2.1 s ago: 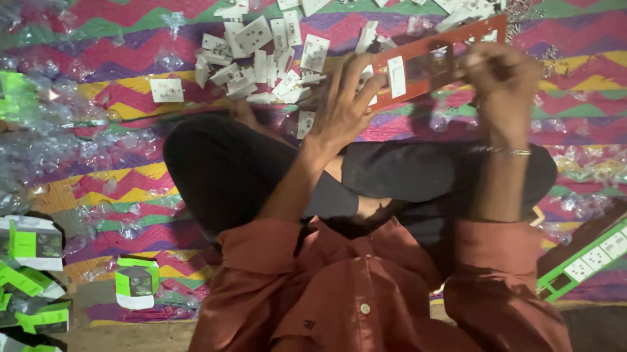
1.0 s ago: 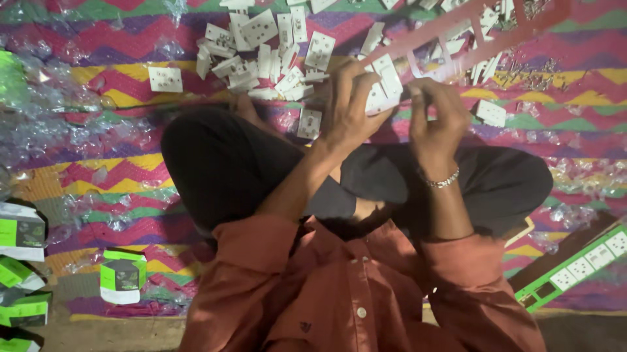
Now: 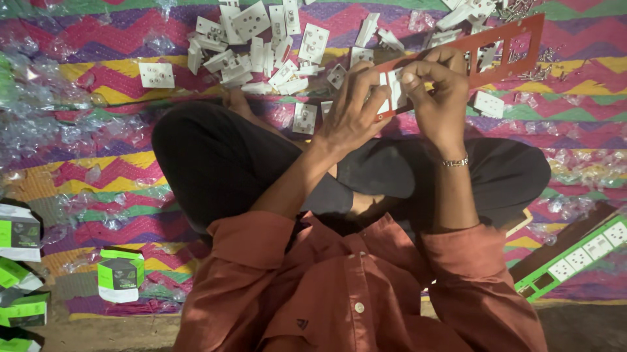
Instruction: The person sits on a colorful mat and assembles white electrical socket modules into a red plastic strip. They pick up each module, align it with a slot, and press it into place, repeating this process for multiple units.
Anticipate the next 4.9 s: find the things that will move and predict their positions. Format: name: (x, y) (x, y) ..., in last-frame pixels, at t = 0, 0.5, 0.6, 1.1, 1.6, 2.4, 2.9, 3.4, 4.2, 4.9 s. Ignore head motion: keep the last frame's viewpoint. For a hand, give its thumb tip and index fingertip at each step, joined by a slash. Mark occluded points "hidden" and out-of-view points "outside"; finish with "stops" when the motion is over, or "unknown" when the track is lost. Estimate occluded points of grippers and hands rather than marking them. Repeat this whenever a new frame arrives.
red plastic slotted strip: (456, 61) (451, 61) (446, 60) (445, 60) (453, 56) (449, 59) (448, 59) (314, 9) (348, 2) (388, 15)
white switch module: (397, 88) (394, 89) (392, 86) (397, 86) (396, 83) (395, 87) (392, 93) (374, 75) (345, 44) (370, 64)
left hand: (388, 110)/(387, 87) (386, 106)/(389, 93) (384, 104)/(388, 95) (384, 108)/(390, 101) (384, 104)/(391, 99) (385, 109)/(389, 106) (382, 110)/(389, 104) (329, 57)/(315, 35) (335, 62)/(355, 57) (357, 77)/(376, 79)
right hand: (403, 78)/(406, 74) (400, 82)/(408, 76) (399, 83)/(405, 78) (406, 78)/(408, 79) (405, 87)/(408, 82) (400, 81)/(411, 77) (401, 80)/(411, 81) (534, 62)/(533, 60) (495, 54)/(506, 57) (396, 69)/(391, 70)

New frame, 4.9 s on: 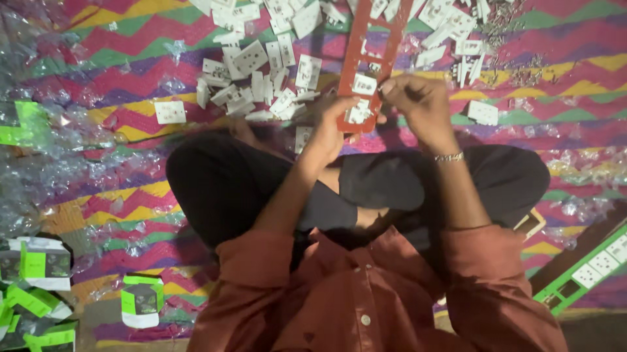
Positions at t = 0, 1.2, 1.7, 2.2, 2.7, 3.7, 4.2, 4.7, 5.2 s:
red plastic slotted strip: (377, 39) (375, 47) (370, 50) (370, 50) (370, 51) (353, 22) (337, 21) (324, 19) (334, 19)
white switch module: (364, 85) (368, 83) (366, 83) (366, 83) (366, 83) (349, 81) (336, 76) (330, 74) (336, 77)
left hand: (354, 97)/(372, 98) (359, 95)/(374, 94) (358, 95)/(374, 96) (357, 95)/(375, 96) (357, 95)/(376, 95) (335, 96)/(350, 96) (328, 91)/(343, 90) (321, 88)/(333, 88) (337, 82)/(326, 53)
right hand: (389, 87)/(385, 88) (391, 89)/(389, 91) (387, 90)/(384, 90) (383, 92)/(386, 88) (383, 92)/(385, 87) (375, 100)/(370, 91) (366, 97)/(363, 71) (354, 100)/(347, 75) (417, 54)/(427, 31)

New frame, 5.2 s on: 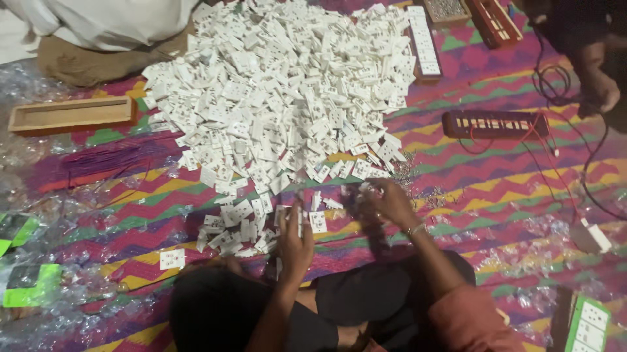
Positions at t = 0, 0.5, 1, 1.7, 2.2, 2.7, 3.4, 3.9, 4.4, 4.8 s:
red plastic slotted strip: (300, 181) (339, 176) (343, 186) (344, 184) (341, 183) (344, 177) (346, 180) (345, 182) (346, 181) (347, 177)
white switch module: (307, 219) (312, 221) (318, 222) stops
left hand: (308, 222)/(297, 203) (327, 232)/(315, 209) (328, 236)/(309, 209) (329, 238)/(305, 206) (327, 235)/(310, 209) (324, 234)/(311, 207) (326, 237)/(315, 210) (324, 237)/(315, 217) (323, 235)/(313, 219) (325, 233)/(310, 216)
right hand: (364, 196)/(367, 182) (379, 184)/(383, 178) (425, 187)/(433, 188) (434, 178)/(436, 179) (399, 178)/(399, 172) (333, 230)/(332, 223) (333, 228)/(333, 227) (331, 229)/(344, 221) stops

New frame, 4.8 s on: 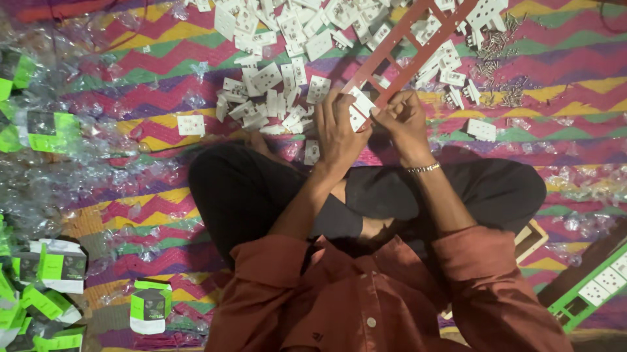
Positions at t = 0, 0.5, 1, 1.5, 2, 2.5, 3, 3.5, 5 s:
red plastic slotted strip: (409, 47) (400, 53) (403, 54) (396, 59) (364, 62) (371, 68) (371, 65) (373, 68) (375, 57)
white switch module: (362, 102) (363, 100) (364, 99) (372, 105) (362, 107) (371, 111) (367, 110) (360, 112) (359, 105)
left hand: (363, 118)/(350, 95) (364, 119)/(356, 97) (365, 118)/(356, 96) (377, 118)/(355, 89) (368, 117)/(354, 90) (361, 107)/(358, 93) (365, 110)/(351, 86) (363, 110)/(346, 81) (374, 140)/(376, 101)
right hand: (374, 111)/(392, 105) (375, 114)/(396, 104) (375, 111)/(393, 108) (385, 110)/(403, 102) (383, 108)/(383, 94) (384, 113)/(381, 102) (380, 114)/(381, 104) (377, 118)/(375, 110) (377, 115)/(372, 104)

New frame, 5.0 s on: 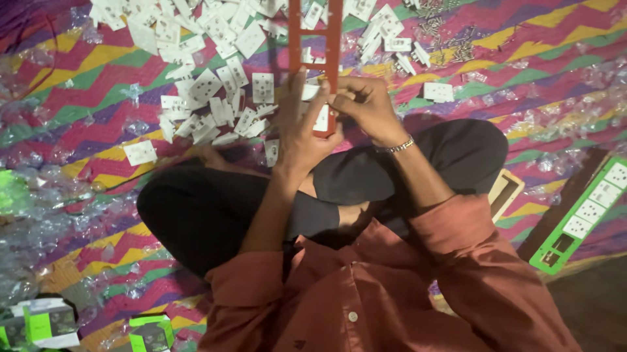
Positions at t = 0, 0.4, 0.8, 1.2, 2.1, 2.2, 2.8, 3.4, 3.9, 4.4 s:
red plastic slotted strip: (315, 39) (288, 18) (284, 21) (280, 17) (330, 25) (337, 26) (352, 44) (354, 42) (340, 40) (345, 43)
left hand: (336, 125)/(326, 85) (298, 113)/(276, 79) (292, 109)/(278, 80) (286, 107)/(274, 79) (298, 105)/(304, 83) (302, 105)/(307, 85) (309, 106)/(313, 88) (311, 100)/(319, 83) (311, 103)/(319, 93) (310, 105)/(316, 92)
right hand: (332, 99)/(325, 88) (438, 27)/(449, 31) (438, 27)/(443, 28) (440, 33)/(437, 26) (356, 74)/(360, 65) (340, 84)/(344, 75) (335, 86)/(334, 83) (336, 84)/(332, 77) (325, 90)/(328, 85) (331, 86)/(333, 84)

